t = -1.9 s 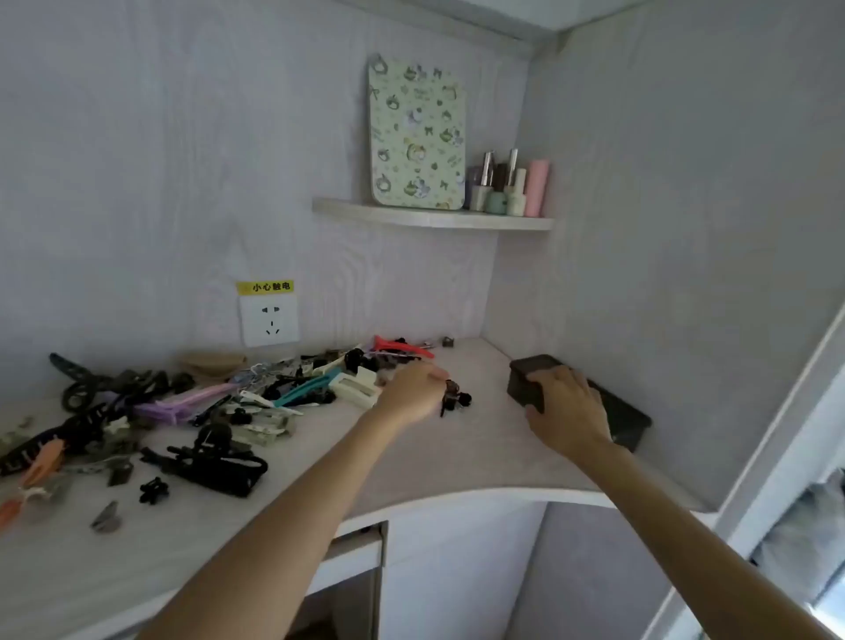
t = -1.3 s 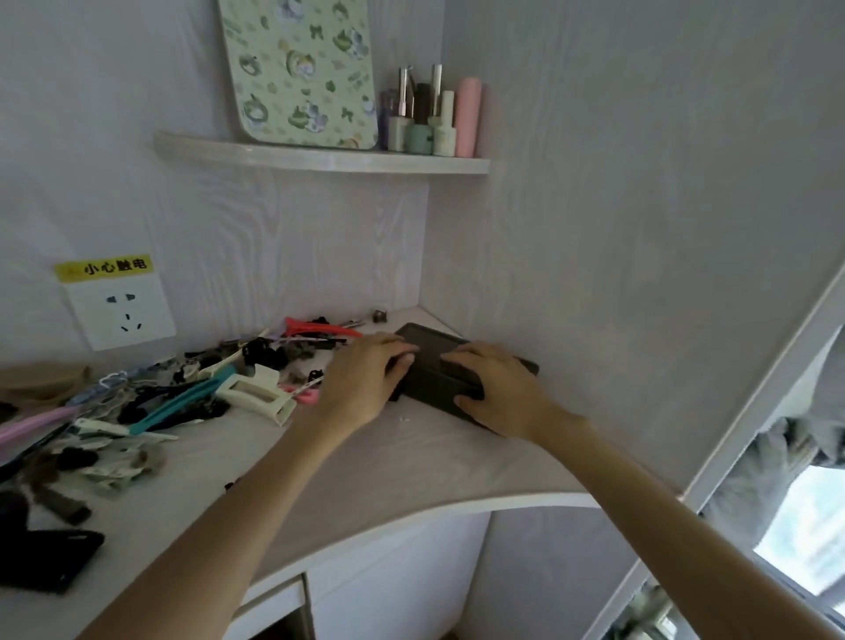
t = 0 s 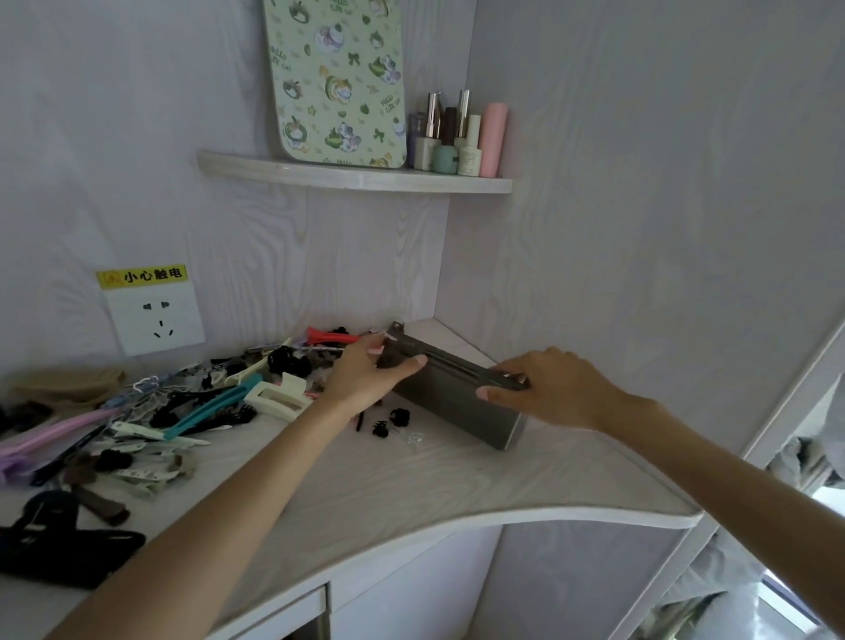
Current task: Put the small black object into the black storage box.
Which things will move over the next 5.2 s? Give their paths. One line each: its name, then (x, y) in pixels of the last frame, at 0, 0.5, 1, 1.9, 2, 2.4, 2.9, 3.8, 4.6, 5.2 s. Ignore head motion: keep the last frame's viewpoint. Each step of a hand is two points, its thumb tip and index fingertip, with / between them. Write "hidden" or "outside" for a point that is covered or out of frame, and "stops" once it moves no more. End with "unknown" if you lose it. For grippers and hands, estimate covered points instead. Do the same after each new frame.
black translucent storage box: (457, 389) (472, 383) (446, 378) (436, 374) stops
pink hair clip: (337, 403) (337, 403) (337, 403) (319, 399) (299, 395) (249, 377) stops
small black claw clip: (380, 429) (380, 429) (380, 429) (380, 429) (380, 429) (351, 437) (311, 448) (406, 359) hidden hidden
small black flower clip: (399, 417) (399, 417) (399, 417) (387, 399) (386, 397) (381, 390) (364, 392) hidden hidden hidden
left hand: (427, 356)/(411, 345) (425, 371)/(428, 358) (382, 344)/(392, 340) (334, 394)/(349, 388) (307, 391)/(325, 386) (366, 436)/(350, 417) (309, 460)/(317, 443) (355, 365)/(367, 359) (299, 363)/(305, 348) (322, 391)/(320, 383)
right hand: (476, 387)/(480, 375) (528, 313)/(529, 300) (495, 354)/(501, 335) (410, 422)/(388, 391) (402, 424)/(385, 403) (371, 390)/(371, 377) (357, 397)/(358, 385) (442, 347)/(432, 338) (366, 394)/(352, 347) (339, 374)/(336, 366)

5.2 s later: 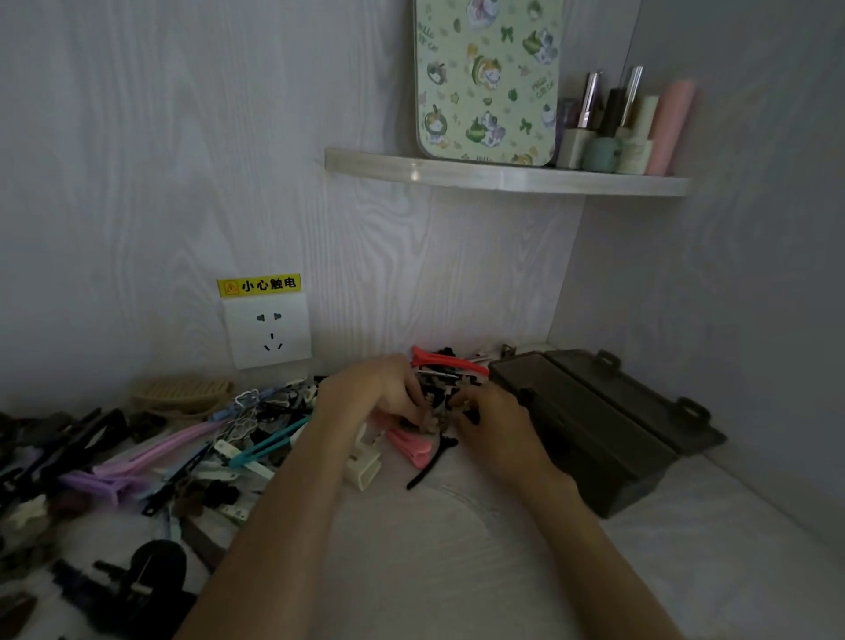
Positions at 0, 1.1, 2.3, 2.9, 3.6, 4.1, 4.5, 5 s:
small dark claw clip: (430, 414) (526, 349) hidden hidden hidden hidden hidden hidden
small brown claw clip: (462, 414) (598, 383) hidden hidden hidden hidden hidden hidden
black claw clip: hidden hidden (396, 372) (397, 380) (521, 335) hidden hidden hidden
small brown claw clip: hidden hidden hidden hidden hidden hidden (424, 387) (443, 394)
left hand: (433, 425)/(428, 414) (552, 356)/(544, 343) (409, 382)/(420, 365) (400, 398)/(401, 370) (526, 351)/(527, 319) (394, 365)/(415, 355) (389, 405)/(394, 378) (389, 404)/(392, 375)
right hand: (454, 407)/(448, 396) (581, 384)/(579, 366) (459, 419)/(448, 421) (433, 401)/(432, 387) (551, 342)/(554, 336) (477, 362)/(459, 356) (406, 389)/(432, 357) (450, 392)/(426, 375)

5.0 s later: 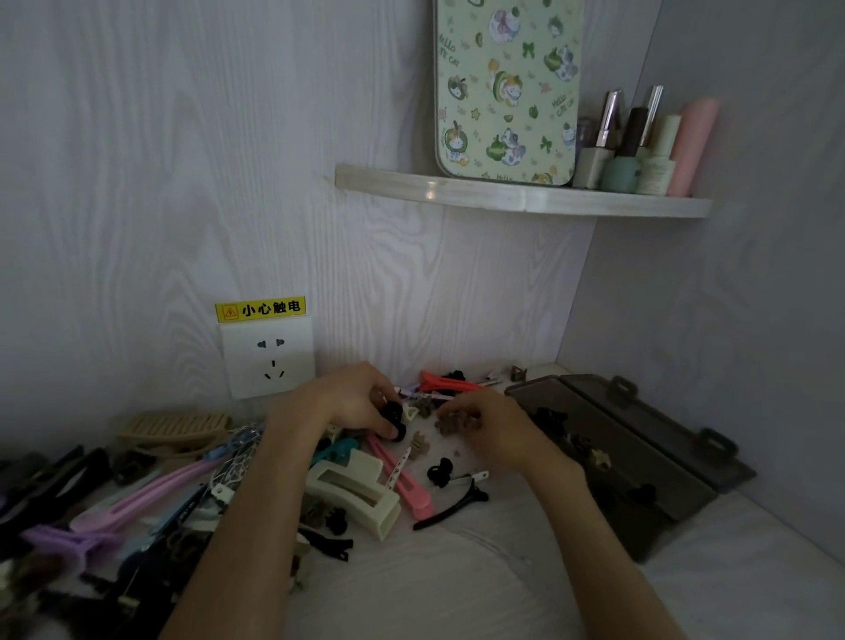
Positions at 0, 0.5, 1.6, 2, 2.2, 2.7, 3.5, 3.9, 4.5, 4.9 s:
long red hair clip: (449, 384) (449, 384) (449, 384) (449, 384) (449, 384) (449, 384) (449, 384) (449, 384) (448, 404) (440, 428)
small black claw clip: (392, 420) (414, 394) hidden hidden hidden hidden hidden hidden hidden hidden
small black claw clip: (440, 472) (440, 472) (440, 453) (431, 405) (422, 404) (448, 435) hidden hidden hidden hidden
left hand: (400, 436)/(401, 403) (422, 412)/(424, 377) (416, 406)/(436, 394) (408, 432)/(400, 408) (407, 443)/(402, 422) (407, 430)/(410, 413) (442, 375)/(465, 353) (439, 399)/(461, 402) (415, 398)/(435, 398) (407, 387)/(420, 381)
right hand: (464, 421)/(437, 402) (453, 415)/(441, 413) (434, 456)/(424, 448) (415, 404)/(416, 388) (415, 406)/(409, 394) (435, 435)/(429, 424) (585, 373)/(553, 364) (519, 380)/(515, 369) (468, 368)/(468, 357) (432, 388)/(453, 381)

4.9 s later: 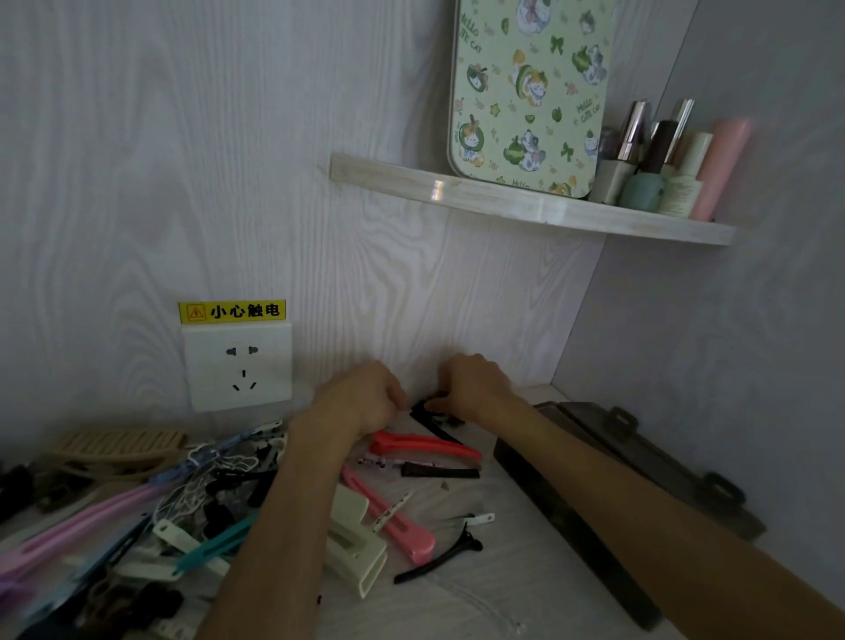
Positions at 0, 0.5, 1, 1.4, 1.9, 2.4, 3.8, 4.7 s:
small black claw clip: hidden (432, 421) (420, 408) (577, 417) hidden hidden hidden hidden
small black claw clip: hidden hidden (463, 392) (601, 421) hidden hidden hidden hidden
left hand: (393, 407)/(408, 400) (430, 428)/(423, 423) (420, 410)/(414, 401) (580, 423)/(570, 413) (360, 436)/(378, 416) (343, 460)/(351, 434) (317, 433)/(303, 420) (573, 432)/(553, 427)
right hand: (420, 407)/(443, 400) (454, 452)/(425, 414) (462, 389)/(454, 385) (588, 404)/(577, 408) (541, 449)/(516, 446) (395, 441)/(413, 434) (313, 431)/(344, 432) (592, 421)/(586, 422)

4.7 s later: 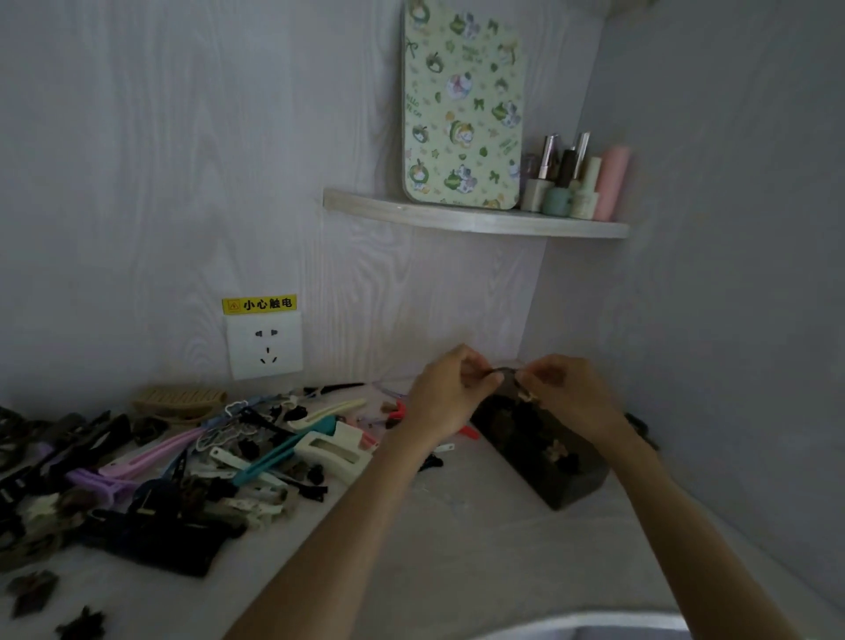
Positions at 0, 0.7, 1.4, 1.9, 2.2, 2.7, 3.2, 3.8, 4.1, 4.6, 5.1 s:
cream rectangular claw clip: (334, 453) (345, 456) (362, 412) stops
small dark claw clip: hidden hidden hidden hidden (311, 452) (350, 427) (391, 400) (566, 415) hidden hidden hidden
left hand: (502, 377)/(490, 376) (334, 433)/(351, 418) (300, 459)/(300, 446) (246, 450)/(247, 432) (262, 425)/(253, 410) (282, 448)/(283, 442) (289, 425)/(300, 412) (533, 413)/(547, 392) (394, 422)/(423, 379) (229, 454)/(249, 440) (252, 432)/(249, 411)
right hand: (519, 370)/(517, 373) (459, 414)/(449, 403) (321, 438)/(317, 428) (288, 459)/(280, 449) (287, 461)/(291, 447) (297, 449)/(282, 411) (375, 404)/(382, 391) (561, 432)/(554, 398) (560, 406)/(554, 386) (268, 447)/(274, 419) (279, 451)/(283, 431)

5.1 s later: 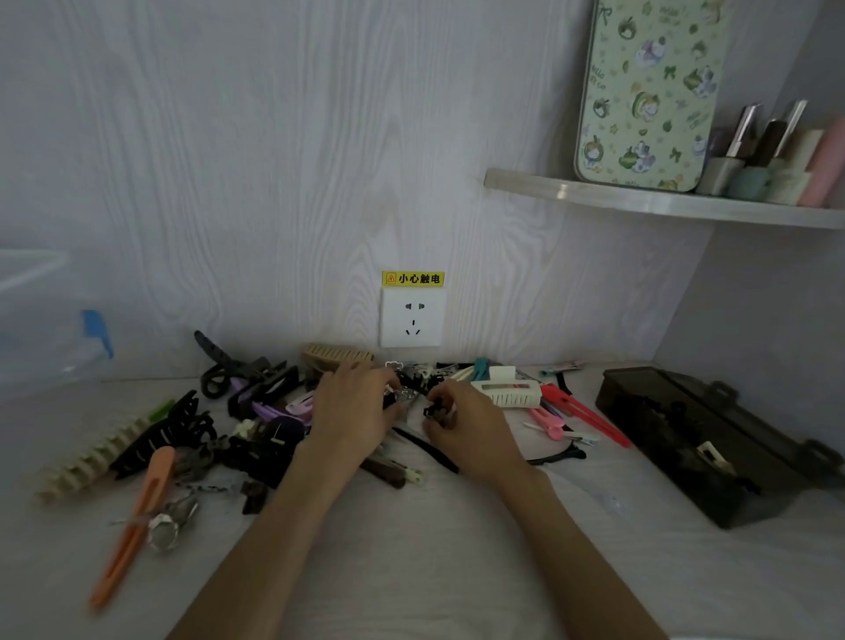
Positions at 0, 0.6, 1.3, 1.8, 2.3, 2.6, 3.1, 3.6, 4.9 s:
small black claw clip: hidden hidden hidden hidden (451, 393) (440, 387) (547, 339) (758, 398) hidden
small black hair clip: hidden hidden hidden hidden hidden (417, 384) (466, 338) hidden hidden
left hand: (405, 396)/(399, 376) (442, 374)/(441, 353) (597, 403)/(604, 389) (389, 386)/(401, 377) (423, 375)/(431, 362) (407, 381)/(410, 375) (479, 337)/(478, 331) (703, 394)/(727, 395) (438, 352)/(446, 352)
right hand: (425, 417)/(427, 400) (517, 401)/(518, 393) (716, 412)/(695, 399) (435, 369)/(426, 357) (451, 398)/(463, 391) (440, 395)/(440, 381) (534, 353)/(543, 334) (754, 432)/(732, 388) (513, 341)/(526, 332)

